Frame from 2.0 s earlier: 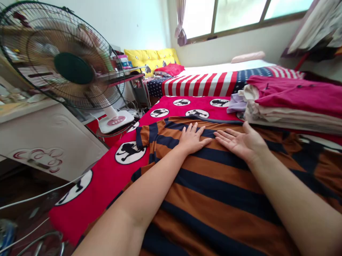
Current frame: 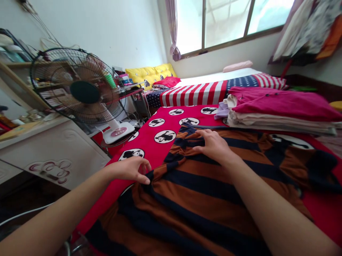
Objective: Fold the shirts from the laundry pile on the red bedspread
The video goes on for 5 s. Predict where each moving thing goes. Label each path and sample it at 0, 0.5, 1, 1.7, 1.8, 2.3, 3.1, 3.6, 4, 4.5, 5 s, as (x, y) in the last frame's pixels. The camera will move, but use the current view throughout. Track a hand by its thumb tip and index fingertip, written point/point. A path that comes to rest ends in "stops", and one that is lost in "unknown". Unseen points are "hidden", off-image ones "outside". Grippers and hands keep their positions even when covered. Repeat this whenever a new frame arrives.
brown and navy striped shirt: (206, 188) (212, 195) (226, 188) (220, 181) (221, 180) (223, 181) (222, 177) (218, 172) (214, 171) (213, 171) (219, 177)
left hand: (150, 183)/(149, 174) (163, 199)/(160, 188) (234, 250)/outside (199, 153)/(195, 135) (204, 153)/(195, 136) (207, 155)/(191, 136) (207, 154)/(190, 135) (207, 154)/(192, 136) (206, 153)/(192, 135) (206, 152)/(194, 135) (205, 150)/(195, 137)
right hand: (194, 147)/(195, 133) (203, 137)/(200, 135) (218, 138)/(217, 140) (228, 135)/(221, 132) (233, 136)/(227, 130) (224, 151)/(222, 152) (214, 133)/(215, 136) (186, 124)/(191, 124) (186, 124)/(187, 124) (186, 124)/(185, 121) (196, 128)/(195, 123)

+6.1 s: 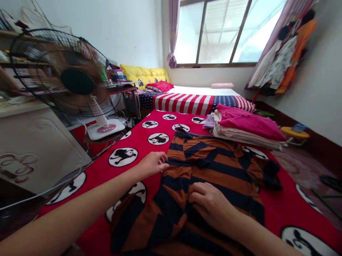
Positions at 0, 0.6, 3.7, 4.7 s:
brown and navy striped shirt: (203, 179) (202, 178) (193, 189) (195, 171)
left hand: (170, 166)/(168, 162) (174, 216)/(178, 211) (192, 152)/(194, 143) (217, 181)/(219, 171)
right hand: (194, 201)/(192, 206) (200, 202)/(194, 205) (222, 232)/(219, 232) (215, 133)/(214, 133)

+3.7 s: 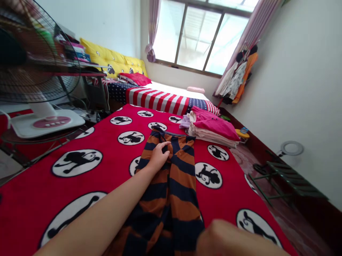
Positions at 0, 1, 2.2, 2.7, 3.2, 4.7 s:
brown and navy striped shirt: (168, 192) (171, 171) (171, 173) (168, 175) (168, 178) (162, 195)
left hand: (168, 152)/(171, 142) (191, 179)/(193, 169) (178, 138)/(180, 136) (174, 144)/(177, 137) (160, 156)/(164, 149) (132, 191)/(142, 183)
right hand: (196, 234)/(193, 232) (190, 133)/(189, 133) (191, 146)/(187, 141) (185, 146)/(187, 141) (181, 149)/(180, 142) (182, 151)/(183, 144)

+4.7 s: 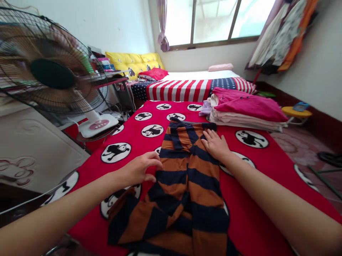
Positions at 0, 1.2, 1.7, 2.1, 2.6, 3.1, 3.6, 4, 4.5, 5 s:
brown and navy striped shirt: (184, 181) (185, 145) (185, 141) (188, 174) (188, 169) (187, 165) (180, 166) (183, 165) (183, 166) (188, 167)
left hand: (155, 176)/(163, 170) (164, 143)/(163, 138) (167, 150)/(168, 139) (151, 222)/(164, 200) (153, 141)/(155, 141) (153, 140)/(155, 140) (168, 122)/(174, 120) (172, 117)/(181, 118) (176, 119)/(180, 119) (173, 182)/(177, 147)
right hand: (202, 139)/(203, 132) (211, 151)/(213, 144) (215, 151)/(211, 144) (235, 220)/(222, 202) (179, 145)/(175, 141) (167, 140)/(170, 141) (167, 129)/(169, 131) (174, 133)/(169, 127) (184, 122)/(183, 120) (191, 113)/(192, 111)

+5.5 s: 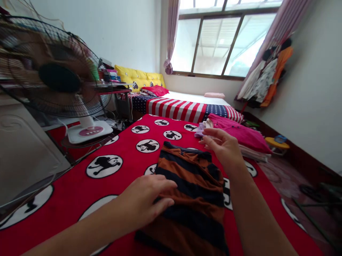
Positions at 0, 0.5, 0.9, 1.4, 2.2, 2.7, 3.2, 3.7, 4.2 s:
brown and navy striped shirt: (188, 196) (189, 201) (191, 196) (193, 196) (182, 194) (180, 194) (184, 184) (186, 187) (187, 186)
left hand: (172, 200)/(179, 188) (212, 177)/(212, 176) (198, 149)/(194, 152) (207, 153)/(205, 139) (177, 151)/(175, 146) (163, 152)/(162, 149) (169, 142)/(170, 138) (166, 208)/(166, 206) (155, 214)/(158, 220)
right hand: (203, 138)/(204, 132) (221, 153)/(219, 153) (213, 157)/(214, 164) (207, 161)/(203, 156) (212, 160)/(212, 156) (208, 165)/(207, 163) (212, 154)/(212, 152) (224, 223)/(218, 219) (229, 228)/(227, 237)

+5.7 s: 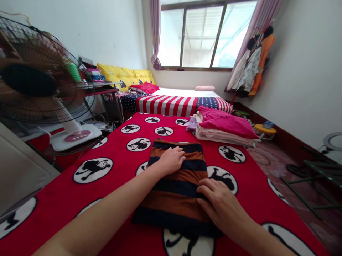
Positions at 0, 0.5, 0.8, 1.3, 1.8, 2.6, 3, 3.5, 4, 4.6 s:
brown and navy striped shirt: (176, 185) (175, 178) (175, 178) (174, 181) (174, 181) (179, 179) (177, 180) (172, 178) stops
left hand: (184, 157)/(184, 153) (196, 145)/(197, 141) (197, 142)/(197, 141) (168, 134)/(166, 134) (158, 137)/(158, 138) (175, 169)/(171, 147) (176, 171)/(168, 145) (160, 149)/(160, 144) (161, 139)/(157, 144) (161, 138)/(159, 137)
right hand: (201, 198)/(196, 193) (194, 184)/(187, 181) (196, 188)/(187, 180) (194, 184)/(187, 179) (194, 184)/(187, 179) (182, 154)/(183, 144) (178, 145)/(180, 136) (171, 146)/(168, 145) (172, 149)/(168, 151) (171, 150)/(168, 145)

